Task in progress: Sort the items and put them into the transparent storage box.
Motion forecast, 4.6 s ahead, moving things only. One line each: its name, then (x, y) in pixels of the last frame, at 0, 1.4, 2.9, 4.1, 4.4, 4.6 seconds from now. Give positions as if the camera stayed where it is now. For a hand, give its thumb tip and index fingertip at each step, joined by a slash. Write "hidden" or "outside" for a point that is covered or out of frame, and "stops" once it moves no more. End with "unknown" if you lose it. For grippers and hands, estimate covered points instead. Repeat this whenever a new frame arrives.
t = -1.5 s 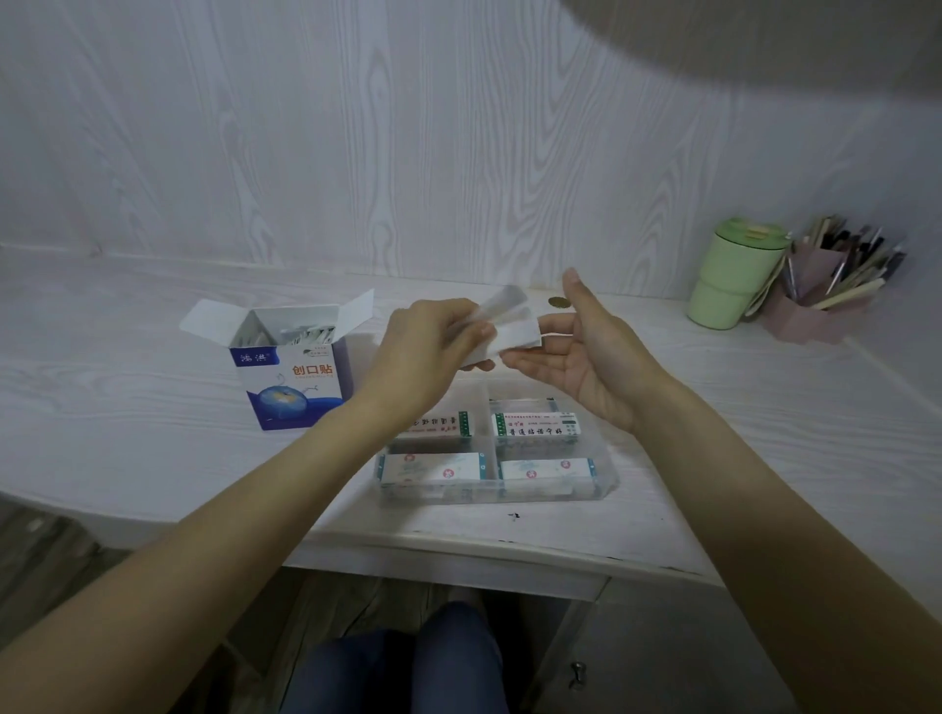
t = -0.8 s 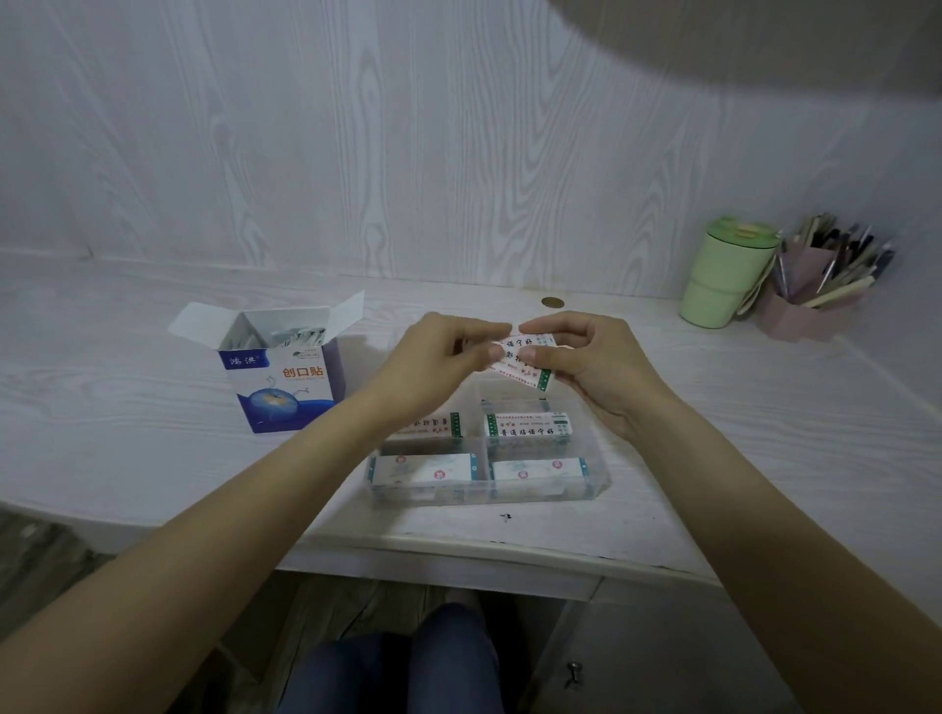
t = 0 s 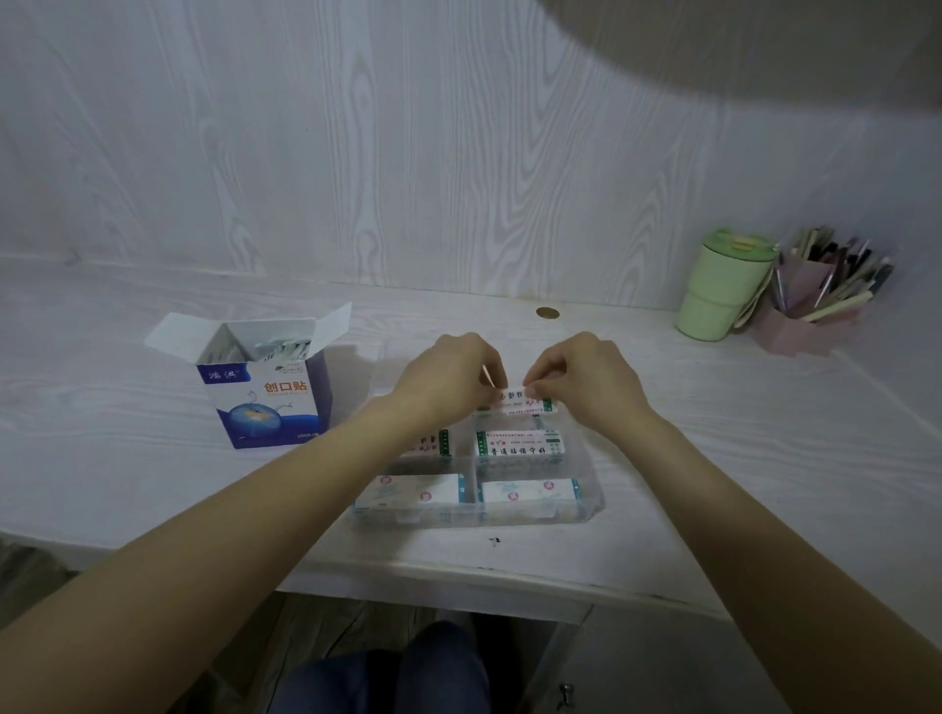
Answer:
blue and white bandage carton: (266, 390) (266, 390) (257, 400) (223, 436) (222, 435) (235, 424)
small stack of wrapped bandages: (517, 400) (516, 421) hidden hidden hidden hidden
left hand: (494, 389)/(503, 384) (478, 387)/(498, 397) (220, 437)/(219, 334) (212, 468)/(206, 365) (210, 467)/(209, 360) (210, 443)/(207, 339)
right hand: (525, 388)/(521, 388) (537, 380)/(542, 398) (269, 351)/(263, 344) (262, 433)/(229, 426) (212, 406)/(211, 403) (197, 352)/(196, 349)

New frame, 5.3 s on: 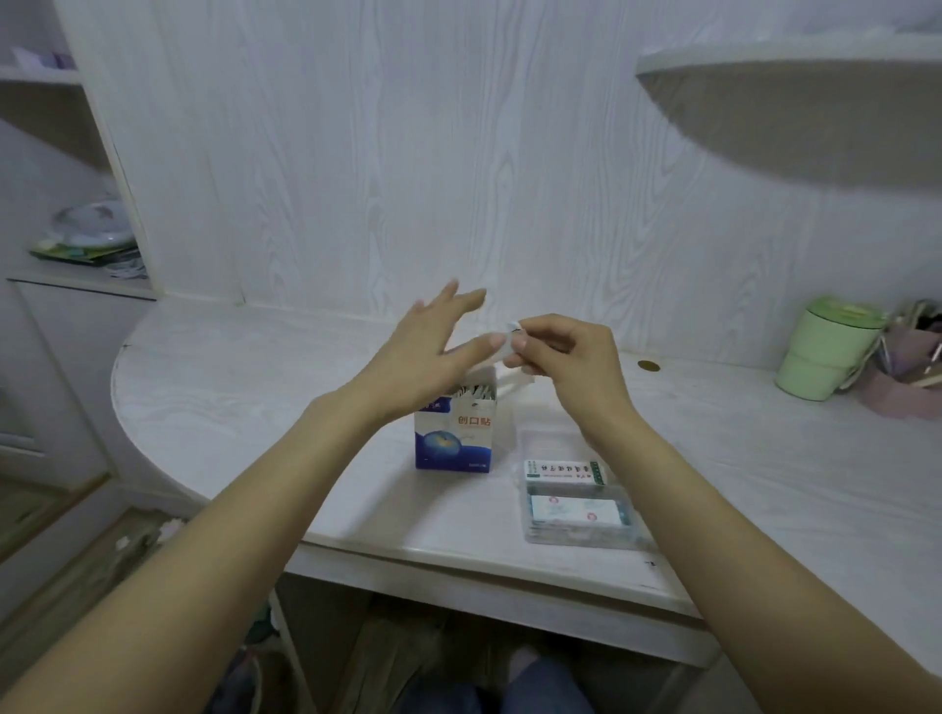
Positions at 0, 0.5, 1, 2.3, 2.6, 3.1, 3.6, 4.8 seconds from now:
small stack of wrapped bandages: (508, 345) (571, 391) (595, 398) (615, 391) (611, 391) (601, 386) (612, 393) (660, 421)
green and white wrapped bandage: hidden hidden (649, 415) (665, 415) (663, 424) (655, 439) (643, 457) (656, 460)
left hand: (504, 332)/(488, 290) (581, 404)/(595, 396) (599, 398)/(609, 404) (633, 399)/(630, 401) (629, 398)/(619, 395) (609, 393)/(606, 386) (621, 400)/(617, 393) (636, 414)/(640, 411)
right hand: (518, 339)/(509, 332) (598, 384)/(600, 370) (667, 373)/(662, 391) (664, 409)/(671, 400) (665, 413)/(666, 403) (653, 428)/(662, 429) (633, 444)/(646, 442) (671, 418)/(673, 410)

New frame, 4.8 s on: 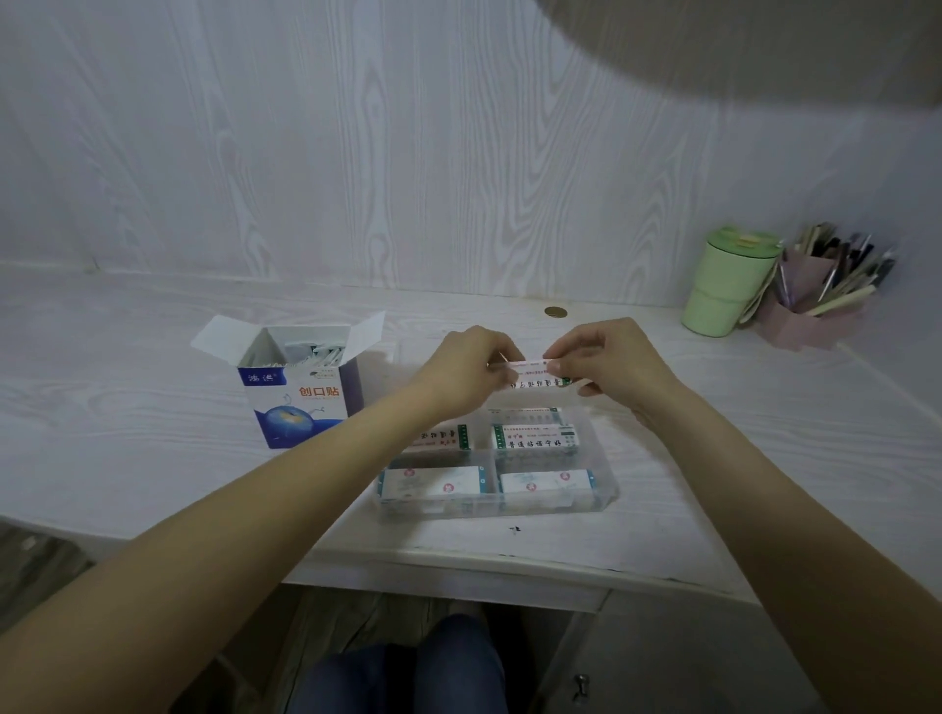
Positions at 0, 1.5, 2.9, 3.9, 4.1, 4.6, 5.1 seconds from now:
blue and white bandage carton: (299, 390) (299, 390) (277, 431) (299, 398) stops
small stack of wrapped bandages: hidden hidden hidden (333, 298) (326, 305) (440, 332) (472, 340)
left hand: (510, 369)/(518, 364) (400, 325)/(416, 268) (272, 432)/(283, 334) (307, 380)/(293, 286) (307, 267)/(318, 226) (448, 338)/(474, 335) (477, 347)/(485, 348)
right hand: (547, 370)/(546, 361) (443, 320)/(428, 294) (292, 390)/(291, 396) (363, 254)/(344, 261) (362, 262)/(340, 260) (457, 318)/(459, 304) (500, 348)/(509, 318)

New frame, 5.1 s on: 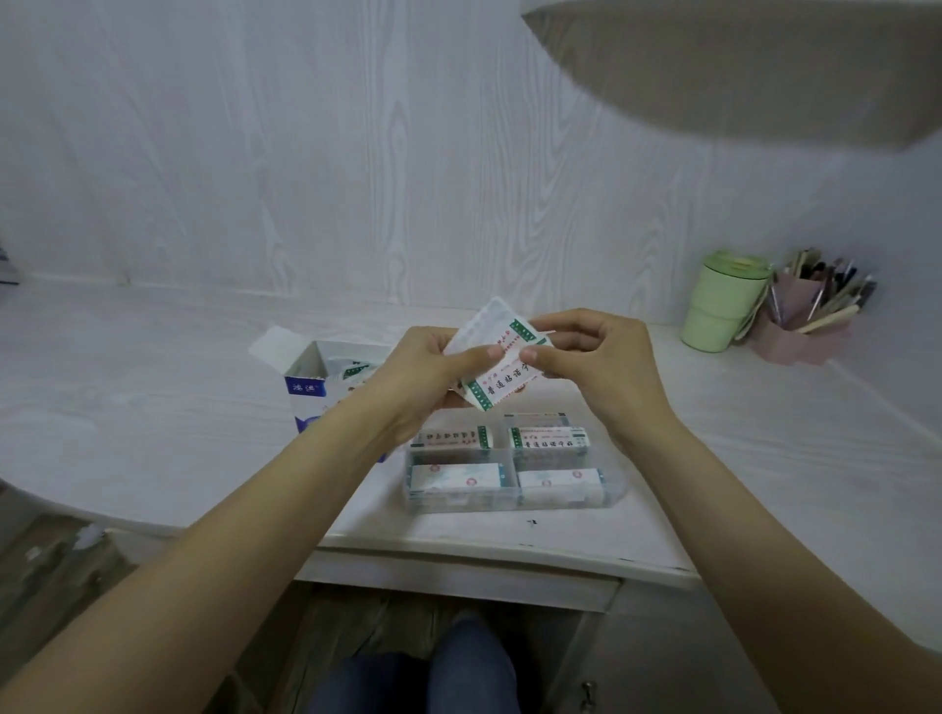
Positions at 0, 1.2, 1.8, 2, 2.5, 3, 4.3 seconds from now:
small stack of wrapped bandages: (496, 346) (506, 348) (510, 345) (516, 352) (507, 345) (502, 333) (484, 304)
green and white wrapped bandage: (509, 375) (532, 408) (541, 417) (541, 417) (541, 417) hidden hidden
green and white wrapped bandage: hidden hidden hidden hidden (562, 347) (535, 402) hidden
left hand: (500, 352)/(507, 353) (517, 349)/(508, 345) (516, 347)/(508, 342) (526, 358)/(515, 352) (518, 350)/(517, 349) (511, 340)/(513, 338) (496, 315)/(506, 320)
right hand: (521, 353)/(529, 326) (543, 385)/(543, 384) (537, 374)/(535, 381) (557, 329)/(542, 344) (579, 331)/(570, 333) (541, 396)/(541, 390) (557, 385)/(558, 383)

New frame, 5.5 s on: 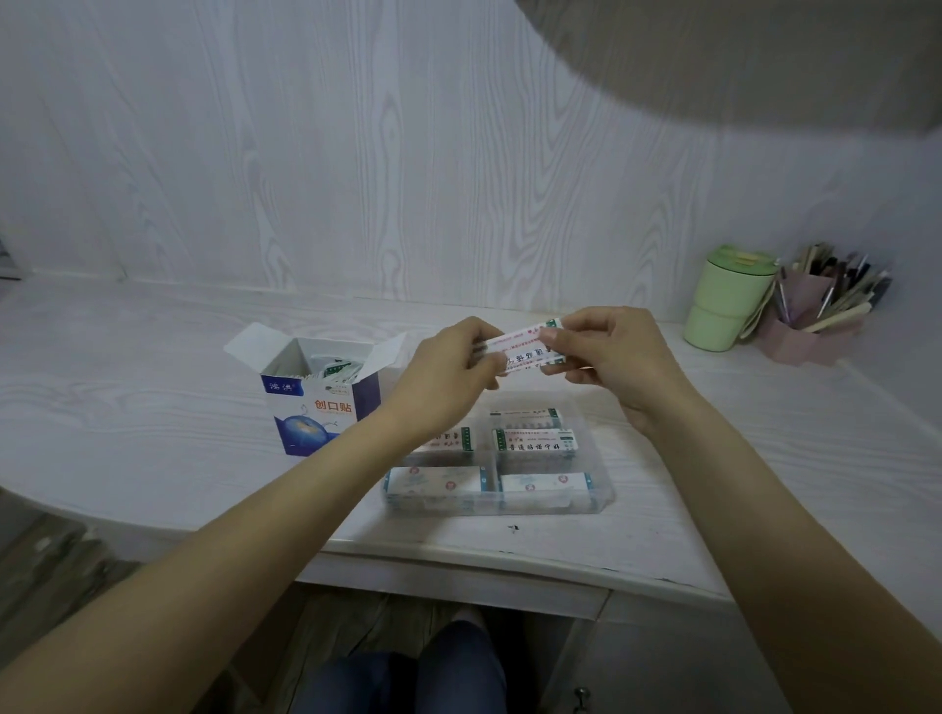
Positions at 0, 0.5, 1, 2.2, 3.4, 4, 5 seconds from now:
blue and white bandage carton: (318, 399) (318, 399) (318, 399) (318, 399) (318, 399) (304, 428) (233, 396)
small stack of wrapped bandages: (523, 347) (540, 375) (533, 400) (530, 418) hidden hidden hidden
left hand: (500, 348)/(511, 343) (523, 373)/(522, 372) (504, 392)/(514, 386) (500, 402)/(495, 391) (280, 398)/(315, 321) (280, 456)/(289, 356) (248, 411)/(267, 327)
right hand: (540, 331)/(542, 335) (553, 372)/(550, 356) (542, 396)/(541, 390) (555, 405)/(555, 394) (364, 324)/(354, 319) (326, 391)/(313, 396) (337, 299)/(340, 307)

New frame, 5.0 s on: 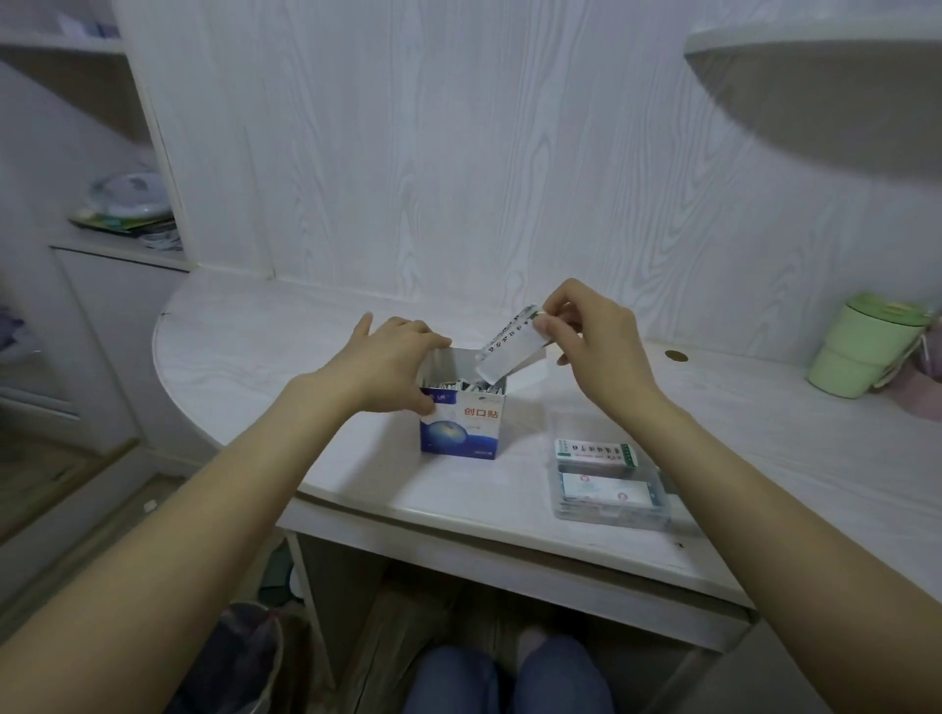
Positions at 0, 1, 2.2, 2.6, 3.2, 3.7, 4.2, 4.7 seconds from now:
small stack of wrapped bandages: (512, 346) (590, 378) (562, 348) (569, 371) (560, 375) (563, 370) (573, 360) (551, 361)
green and white wrapped bandage: hidden hidden (598, 386) (583, 429) (581, 433) hidden hidden hidden
green and white wrapped bandage: hidden hidden hidden hidden hidden hidden (585, 388) (589, 408)
left hand: (438, 405)/(451, 333) (604, 369)/(614, 395) (560, 360)/(564, 357) (552, 389)/(551, 381) (545, 391)/(548, 392) (554, 383)/(558, 377) (588, 377)/(590, 367) (547, 380)/(540, 382)
right hand: (540, 316)/(546, 323) (616, 348)/(622, 350) (627, 388)/(620, 374) (595, 417)/(588, 417) (563, 398)/(580, 435) (583, 381)/(574, 425) (602, 374)/(603, 361) (613, 399)/(604, 399)

